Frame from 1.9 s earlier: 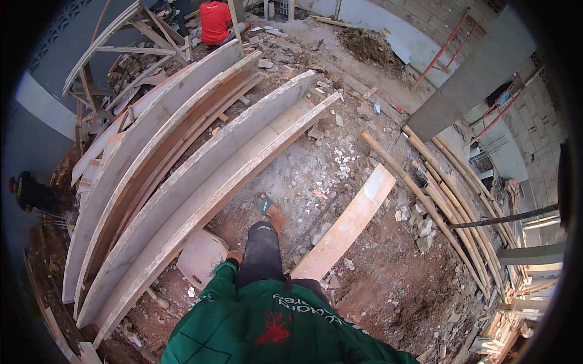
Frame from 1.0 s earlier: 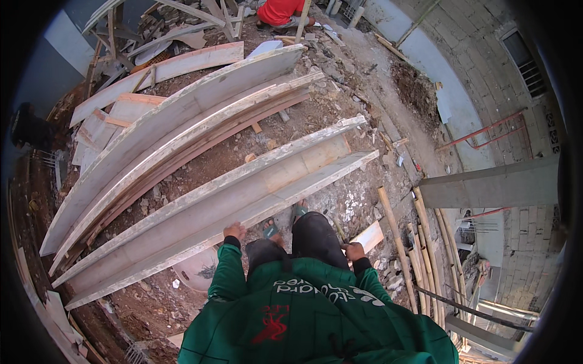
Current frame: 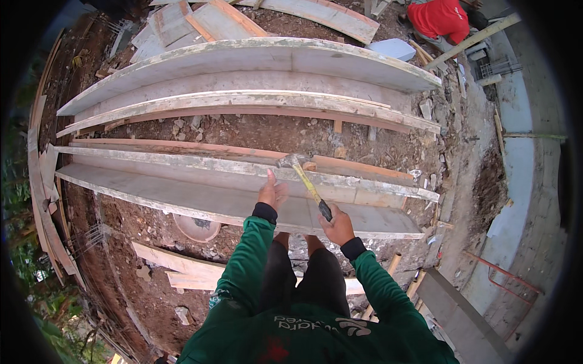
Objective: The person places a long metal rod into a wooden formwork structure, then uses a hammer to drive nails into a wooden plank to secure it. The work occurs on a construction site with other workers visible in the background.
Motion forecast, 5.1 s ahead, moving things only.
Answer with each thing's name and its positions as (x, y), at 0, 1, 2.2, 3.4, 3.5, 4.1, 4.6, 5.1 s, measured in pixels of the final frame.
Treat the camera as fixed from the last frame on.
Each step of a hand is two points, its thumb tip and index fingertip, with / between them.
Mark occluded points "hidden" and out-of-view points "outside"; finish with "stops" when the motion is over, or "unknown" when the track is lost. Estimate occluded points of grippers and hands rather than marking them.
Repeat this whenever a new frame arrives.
claw hammer with yellow and black handle: (308, 185) (288, 121) (230, 146) (141, 139) (141, 124) (176, 137) (243, 250) (232, 291)
long orange plywood plank: (232, 94) (260, 91) (209, 98) (111, 120) (114, 111) (161, 115) (182, 168) (240, 191)
left hand: (269, 171)/(280, 180) (237, 111)/(244, 121) (173, 138)/(191, 138) (89, 100)/(108, 125) (95, 92)/(116, 112) (155, 117)/(157, 118) (210, 205)/(207, 197) (213, 271)/(214, 274)
right hand: (321, 217)/(328, 208) (375, 102)/(378, 103) (419, 98)/(428, 117) (489, 142)/(496, 170) (489, 121)/(499, 153) (447, 215)/(439, 182) (425, 266)/(426, 249) (371, 257)/(372, 243)

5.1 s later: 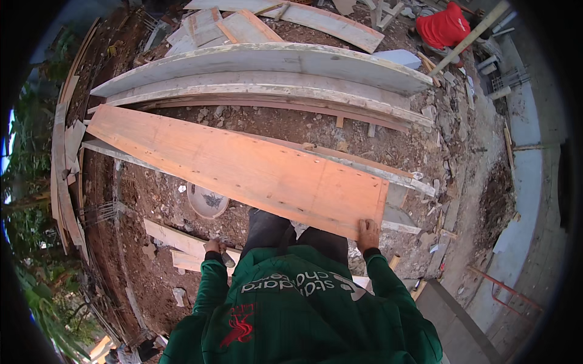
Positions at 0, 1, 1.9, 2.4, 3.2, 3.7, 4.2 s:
claw hammer with yellow and black handle: (226, 258) (328, 251) (346, 237) (346, 240) (326, 234) (367, 209) (359, 210)
long orange plywood plank: (246, 170) (281, 182) stops
left hand: (212, 237)/(213, 239) (323, 239)/(318, 247) (303, 220)/(302, 224) (312, 215)/(311, 219) (349, 205)/(347, 209) (330, 187)/(330, 191) (341, 182)/(338, 186)
right hand: (358, 236)/(359, 222) (334, 237)/(332, 238) (341, 226)/(341, 229) (345, 227)/(341, 231) (330, 221)/(325, 226) (362, 200)/(357, 208) (358, 202)/(353, 207)

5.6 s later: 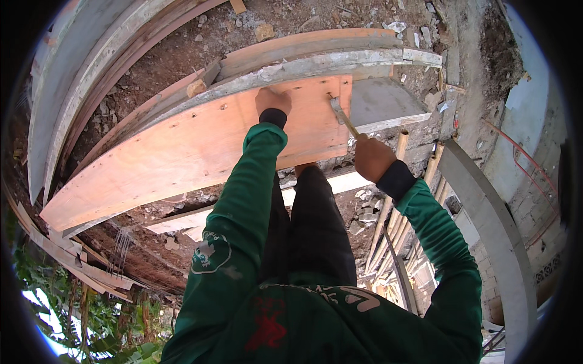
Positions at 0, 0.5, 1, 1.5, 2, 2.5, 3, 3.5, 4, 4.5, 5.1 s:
claw hammer with yellow and black handle: (351, 128) (347, 140) (356, 230) (331, 237) (275, 226) (258, 196) (243, 205) (221, 208) (225, 234) (240, 224) (231, 147)
left hand: (290, 93)/(278, 96) (293, 95)/(281, 98) (294, 94)/(291, 106) (310, 170)/(312, 172) (220, 185)/(224, 175) (184, 178)/(191, 177) (186, 156)/(189, 167) (190, 156)/(191, 167) (222, 167)/(228, 175) (172, 204)/(176, 203) (202, 170)/(199, 168)
right hand: (358, 148)/(361, 148) (348, 157)/(350, 160) (371, 267)/(368, 262) (344, 259)/(346, 255) (280, 229)/(281, 235) (264, 196)/(260, 204) (246, 206)/(242, 211) (224, 213)/(222, 219) (228, 242)/(234, 249) (247, 235)/(255, 239) (240, 168)/(248, 164)

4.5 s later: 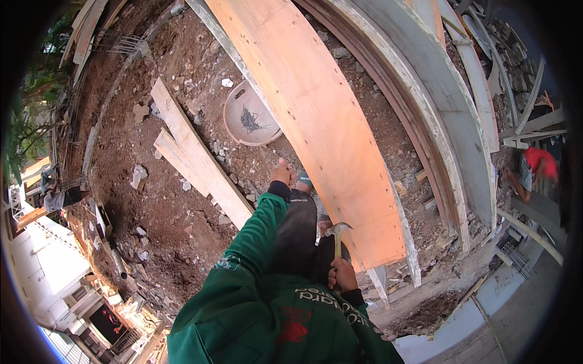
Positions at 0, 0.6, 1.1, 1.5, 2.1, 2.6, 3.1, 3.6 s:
claw hammer with yellow and black handle: (338, 250) (381, 224) (386, 185) (383, 249) (401, 309) (433, 319) (387, 308) (320, 307)
long orange plywood plank: (305, 100) (305, 100) (285, 75) (281, 74) (306, 102) (343, 107) (380, 107) (380, 107)
left hand: (280, 159)/(287, 167) (295, 171)/(293, 166) (305, 164)/(303, 165) (310, 162)/(308, 167) (353, 211)/(347, 214) (403, 205)/(395, 212) (366, 181)/(364, 181) (305, 171)/(306, 175)
right hand: (335, 260)/(333, 265) (367, 232)/(371, 236) (377, 192)/(383, 192) (369, 254)/(372, 255) (395, 299)/(402, 307) (431, 313)/(430, 317) (381, 305)/(382, 305) (329, 305)/(326, 303)

